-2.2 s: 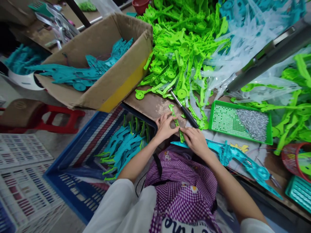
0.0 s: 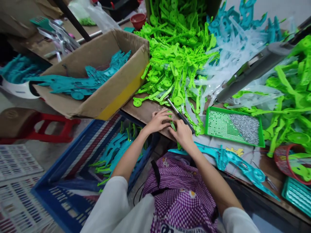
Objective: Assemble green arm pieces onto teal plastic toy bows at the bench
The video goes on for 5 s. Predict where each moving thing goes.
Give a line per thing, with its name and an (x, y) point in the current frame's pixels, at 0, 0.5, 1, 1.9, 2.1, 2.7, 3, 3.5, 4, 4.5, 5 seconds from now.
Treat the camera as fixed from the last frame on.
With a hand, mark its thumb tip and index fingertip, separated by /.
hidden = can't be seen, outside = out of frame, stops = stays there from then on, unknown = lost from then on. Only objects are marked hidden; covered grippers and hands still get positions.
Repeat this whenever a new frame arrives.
green plastic arm piece: (173, 126) (173, 126) (175, 132) (175, 132) (175, 132) (175, 132) (175, 132) (175, 132) (175, 132) (175, 127) (175, 127)
translucent plastic blade piece: (191, 113) (191, 113) (191, 113) (192, 108) (196, 110) (166, 129) (169, 129) (172, 128) (168, 118) stops
left hand: (170, 124)/(174, 121) (170, 122)/(173, 120) (171, 123)/(173, 119) (166, 126)/(166, 124) (170, 130)/(170, 126) (171, 134)/(167, 126) (174, 135)/(169, 126) (176, 135)/(169, 125) (168, 122)/(162, 111) (186, 143)/(188, 137) (185, 144)/(185, 138)
right hand: (172, 126)/(174, 123) (174, 127)/(174, 126) (185, 123)/(185, 121) (195, 113)/(197, 109) (200, 117)/(200, 113) (193, 146)/(191, 139) (192, 146)/(190, 140) (197, 142)/(193, 139) (196, 147)/(195, 145) (193, 146)/(192, 146) (192, 146)/(192, 147)

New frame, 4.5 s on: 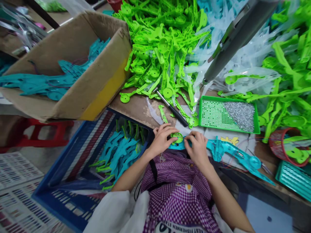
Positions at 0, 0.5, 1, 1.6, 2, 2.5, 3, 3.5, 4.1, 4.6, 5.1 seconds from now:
left hand: (177, 138)/(179, 132) (177, 139)/(177, 133) (169, 133)/(174, 131) (171, 132)/(172, 133) (171, 132)/(172, 134) (173, 133)/(173, 134) (173, 133)/(172, 134) (173, 132)/(171, 133) (173, 132)/(171, 133) (173, 132)/(172, 132) (172, 135)/(185, 138)
right hand: (186, 140)/(185, 140) (185, 140)/(184, 141) (186, 138)/(185, 140) (185, 137)/(184, 138) (180, 143)/(180, 144) (180, 138)/(184, 144) (179, 139)/(182, 144) (185, 139)/(186, 140) (186, 138)/(187, 140) (188, 138)/(190, 138) (188, 138)/(190, 138)

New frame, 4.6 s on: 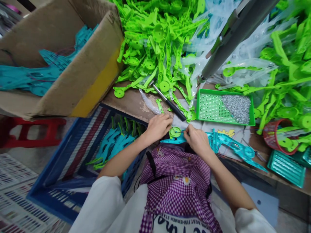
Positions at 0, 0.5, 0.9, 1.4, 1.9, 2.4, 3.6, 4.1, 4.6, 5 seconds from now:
green plastic arm piece: (163, 113) (163, 115) (164, 114) (165, 115) (164, 115) (164, 114) (163, 113) (163, 116) (166, 122) (166, 122)
teal plastic toy bow: (215, 140) (215, 140) (215, 140) (215, 140) (215, 140) (215, 140) (219, 137) (180, 142) (188, 138) (215, 143)
left hand: (171, 126)/(170, 127) (170, 130)/(183, 132) (170, 129)/(183, 133) (169, 129)/(182, 134) (171, 129)/(185, 134) (169, 129)/(184, 134) (170, 129)/(184, 134) (166, 129)/(182, 129) (157, 139)/(157, 127) (147, 136)/(146, 130)
right hand: (185, 132)/(188, 132) (186, 132)/(188, 132) (190, 132)/(190, 134) (189, 134)/(186, 134) (189, 134)/(187, 135) (190, 132)/(189, 134) (201, 133)/(201, 136) unknown

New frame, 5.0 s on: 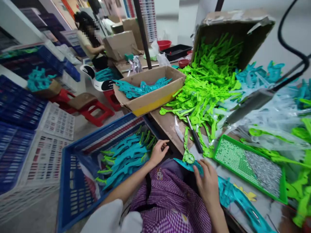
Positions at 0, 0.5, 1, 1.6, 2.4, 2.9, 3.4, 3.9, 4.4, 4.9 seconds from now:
translucent plastic blade piece: (178, 131) (178, 131) (178, 131) (178, 131) (178, 131) (178, 131) (178, 131) (178, 128) (173, 128) (167, 130)
left hand: (168, 147)/(169, 142) (177, 164)/(175, 159) (169, 183)/(166, 181) (171, 183)/(173, 184) (165, 164)/(166, 163) (176, 126)/(176, 126) (175, 133)/(177, 133) (177, 129)/(178, 130) (178, 134)/(178, 129) (170, 131)/(166, 127)
right hand: (194, 168)/(197, 161) (194, 206)/(191, 201) (185, 207)/(182, 204) (205, 190)/(203, 188) (191, 181)/(190, 178) (197, 173)/(194, 174) (201, 166)/(199, 165) (214, 144)/(210, 142) (198, 160)/(195, 157) (193, 153)/(190, 151)

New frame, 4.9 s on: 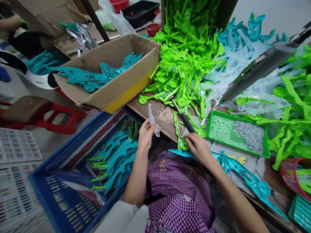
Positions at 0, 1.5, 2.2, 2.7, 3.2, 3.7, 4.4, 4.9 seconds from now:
translucent plastic blade piece: (153, 121) (169, 129) (170, 129) (173, 130) (172, 134) stops
left hand: (156, 123)/(151, 118) (174, 133)/(171, 128) (173, 131)/(171, 124) (178, 132)/(172, 121) (177, 138)/(168, 121) (176, 138)/(169, 122) (172, 123)/(175, 116) (171, 123)/(173, 115)
right hand: (186, 140)/(183, 138) (180, 133)/(180, 136) (197, 128)/(193, 126) (185, 144)/(183, 138) (185, 146)/(180, 140) (184, 146)/(179, 139) (184, 146)/(180, 139) (195, 146)/(191, 138)

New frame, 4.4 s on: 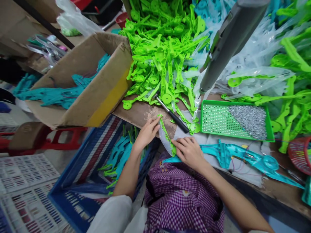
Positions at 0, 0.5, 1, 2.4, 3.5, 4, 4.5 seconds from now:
left hand: (160, 126)/(162, 117) (159, 126)/(160, 117) (165, 147)/(167, 151) (172, 146)/(172, 150) (137, 103)/(135, 96) (142, 100)/(142, 94) (163, 110)/(163, 103)
right hand: (176, 148)/(171, 142) (186, 148)/(180, 140) (194, 149)/(190, 141) (171, 139)/(165, 133) (180, 157)/(178, 160) (186, 147)/(185, 143) (205, 151)/(203, 147)

